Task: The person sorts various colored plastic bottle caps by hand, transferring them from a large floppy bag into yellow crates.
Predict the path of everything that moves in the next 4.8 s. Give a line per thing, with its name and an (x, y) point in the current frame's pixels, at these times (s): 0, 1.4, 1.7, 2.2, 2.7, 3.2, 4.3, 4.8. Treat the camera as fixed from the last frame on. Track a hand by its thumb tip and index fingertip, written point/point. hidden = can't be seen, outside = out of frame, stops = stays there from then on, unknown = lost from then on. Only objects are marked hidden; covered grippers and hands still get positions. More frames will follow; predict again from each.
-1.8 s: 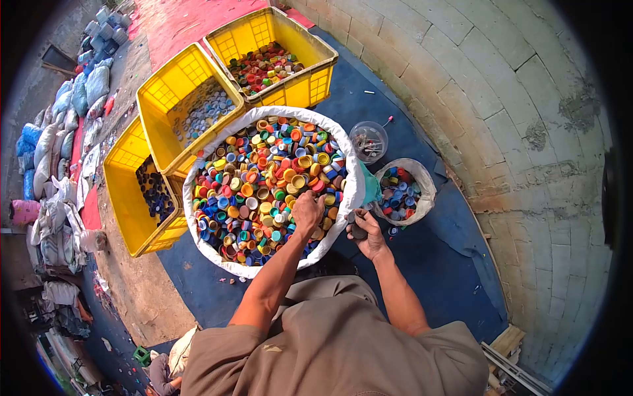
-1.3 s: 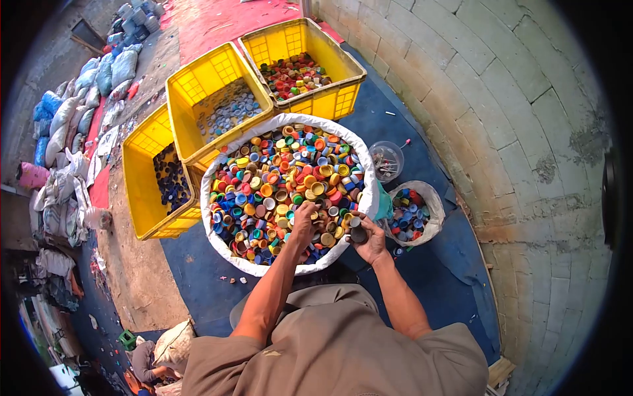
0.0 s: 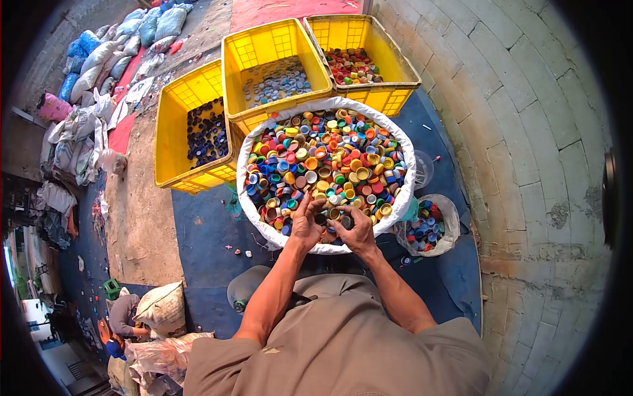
dark grey bottle caps: (344, 221) (354, 215) (358, 217) (390, 59) hidden hidden hidden hidden
black bottle caps: (320, 218) (305, 211) (320, 208) hidden hidden hidden hidden hidden
left hand: (306, 196)/(324, 200) (295, 196)/(308, 192) (307, 192)/(324, 193) (297, 59)/(330, 76) (265, 201)/(273, 208) (282, 232)/(287, 234) (283, 235)/(286, 237) (302, 227)/(294, 221)
right hand: (332, 222)/(340, 209) (351, 198)/(348, 197) (368, 213)/(360, 200) (412, 99)/(398, 88) (352, 220)/(351, 211) (311, 215)/(313, 210) (293, 207)/(284, 193) (342, 198)/(336, 190)

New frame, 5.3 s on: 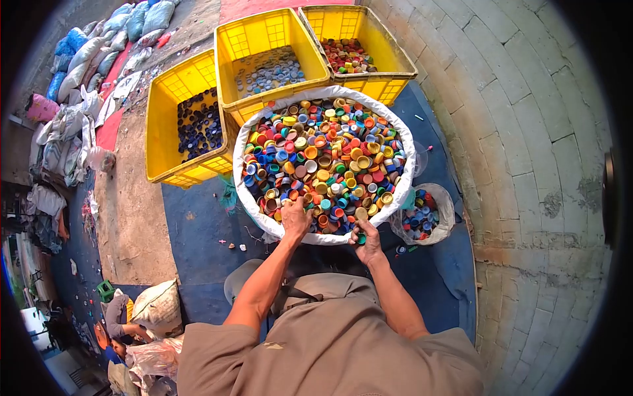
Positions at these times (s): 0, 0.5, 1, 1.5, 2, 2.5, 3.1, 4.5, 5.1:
green bottle caps: (360, 237) (360, 230) (359, 223) (358, 217) (370, 225) (354, 210) (376, 56) hidden hidden
green bottle caps: hidden (288, 219) (285, 236) (295, 223) (306, 209) (317, 194) (360, 46) hidden hidden
left hand: (311, 211)/(305, 200) (280, 207)/(285, 209) (283, 219)/(285, 222) (327, 189)/(320, 188) (338, 178)/(326, 179) (312, 182)/(323, 181) (321, 48)/(344, 62) (268, 236)/(272, 236) (266, 242)/(269, 243)
right hand: (361, 218)/(359, 223) (328, 215)/(336, 202) (323, 212)/(328, 194) (368, 208)/(357, 200) (379, 217)/(371, 209) (366, 206)/(355, 196) (410, 102)/(396, 86) (306, 180)/(302, 164) (301, 177)/(296, 158)

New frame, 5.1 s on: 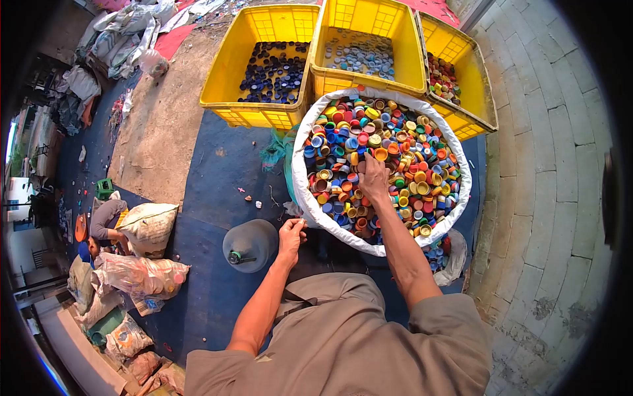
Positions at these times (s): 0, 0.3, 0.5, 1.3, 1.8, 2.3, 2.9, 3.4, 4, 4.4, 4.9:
brown bottle caps: hidden (379, 181) (378, 206) (392, 240) (388, 236) hidden hidden (401, 246) (404, 246) (393, 232) (413, 211)
brown bottle caps: hidden hidden hidden hidden hidden (330, 214) (362, 219) (373, 215) (371, 208) (357, 210) (386, 190)
left hand: (302, 220)/(304, 222) (313, 209)/(306, 204) (315, 202)/(309, 189) (327, 195)/(332, 179) (327, 186)/(332, 174) (325, 196)/(329, 203) (375, 223)/(369, 214) (376, 222)/(378, 207) (383, 221)/(378, 202) (355, 206)/(367, 197) (385, 172)/(394, 181)
right hand: (364, 174)/(368, 154) (370, 180)/(379, 170) (386, 204)/(376, 194) (405, 237)/(394, 231) (383, 233)/(385, 241) (363, 232)/(384, 229) (384, 235)/(390, 233) (414, 247)/(405, 234) (417, 243)/(406, 232) (404, 230)/(396, 215) (423, 210)/(416, 199)

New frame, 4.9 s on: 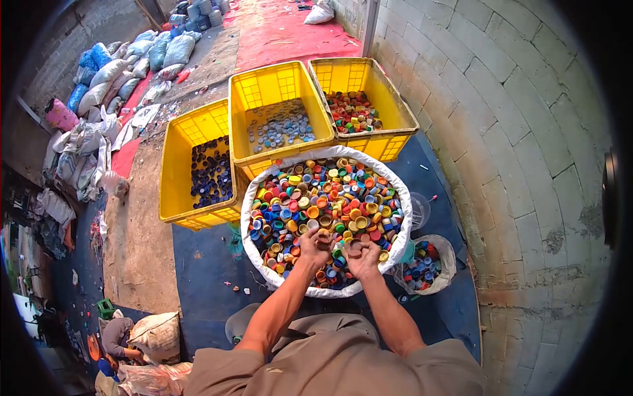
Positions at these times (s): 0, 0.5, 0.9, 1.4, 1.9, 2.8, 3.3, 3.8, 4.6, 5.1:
gold bottle caps: hidden hidden hidden hidden hidden (352, 282) (349, 280) (360, 270) (377, 253) (384, 278)
gold bottle caps: hidden hidden hidden hidden hidden hidden hidden (287, 271) (326, 242) hidden
left hand: (315, 227)/(327, 230) (287, 165)/(306, 167) (279, 262)/(289, 266) (289, 281)/(292, 284) (285, 286)/(287, 287) (303, 274)/(301, 257) (303, 272)/(301, 258) (287, 267)/(291, 265) (341, 243)/(333, 239) (360, 233)/(353, 218)
right hand: (364, 241)/(355, 235) (396, 197)/(388, 183) (348, 273)/(348, 267) (319, 249)/(329, 240) (312, 243)/(327, 235) (364, 271)/(356, 270) (358, 268)/(351, 266) (356, 233)/(371, 222) (388, 244)/(378, 236) (396, 273)/(385, 262)

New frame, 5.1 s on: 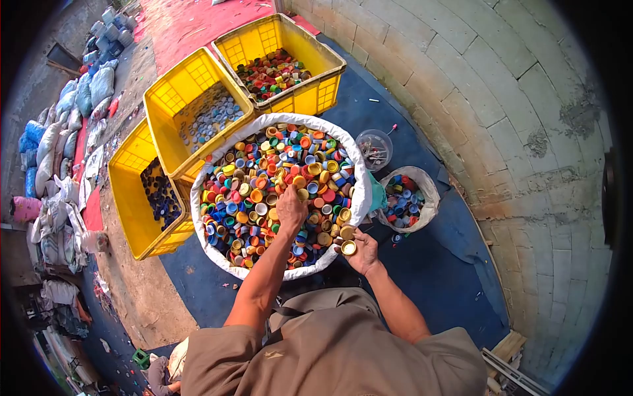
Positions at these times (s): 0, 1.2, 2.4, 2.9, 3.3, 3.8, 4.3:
gold bottle caps: (348, 243) (302, 228) (318, 239) (294, 119) hidden hidden hidden
left hand: (310, 201)/(296, 188) (280, 227)/(285, 211) (273, 231)/(276, 220) (237, 120)/(266, 123) (223, 212)/(233, 204) (266, 265)/(268, 262) (265, 265)/(266, 263)
right hand: (359, 234)/(344, 225) (287, 235)/(295, 216) (323, 220)/(313, 223) (319, 113)/(299, 113) (312, 176)/(314, 166) (305, 219)/(303, 201) (303, 219)/(302, 204)

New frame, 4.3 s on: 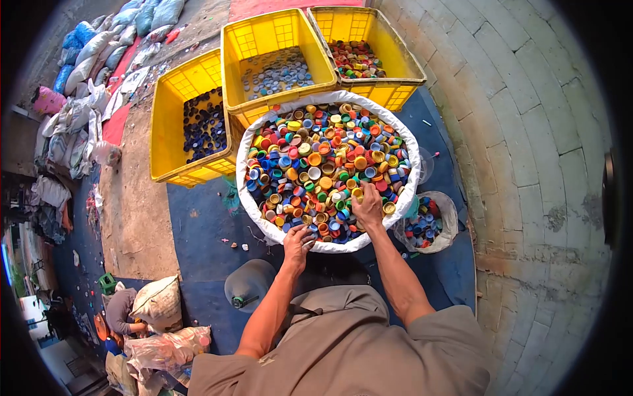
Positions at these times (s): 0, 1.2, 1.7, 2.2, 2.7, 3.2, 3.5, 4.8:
gold bottle caps: (358, 193) (413, 219) (410, 218) (373, 213) (375, 209) (404, 214) (399, 215) hidden
gold bottle caps: hidden hidden (350, 186) (333, 240) (352, 231) (357, 221) (359, 216) hidden
left hand: (305, 227)/(304, 226) (355, 183)/(349, 172) (350, 188)/(349, 181) (327, 230)/(332, 228) (361, 233)/(354, 221) (358, 230)/(367, 212) (366, 218)/(360, 207) (321, 182)/(327, 180)
right hand: (356, 197)/(362, 182) (421, 209)/(414, 213) (407, 209)/(405, 208) (374, 221)/(374, 201) (377, 210)/(376, 203) (412, 214)/(403, 204) (408, 216)/(397, 204) (408, 185)/(406, 172)

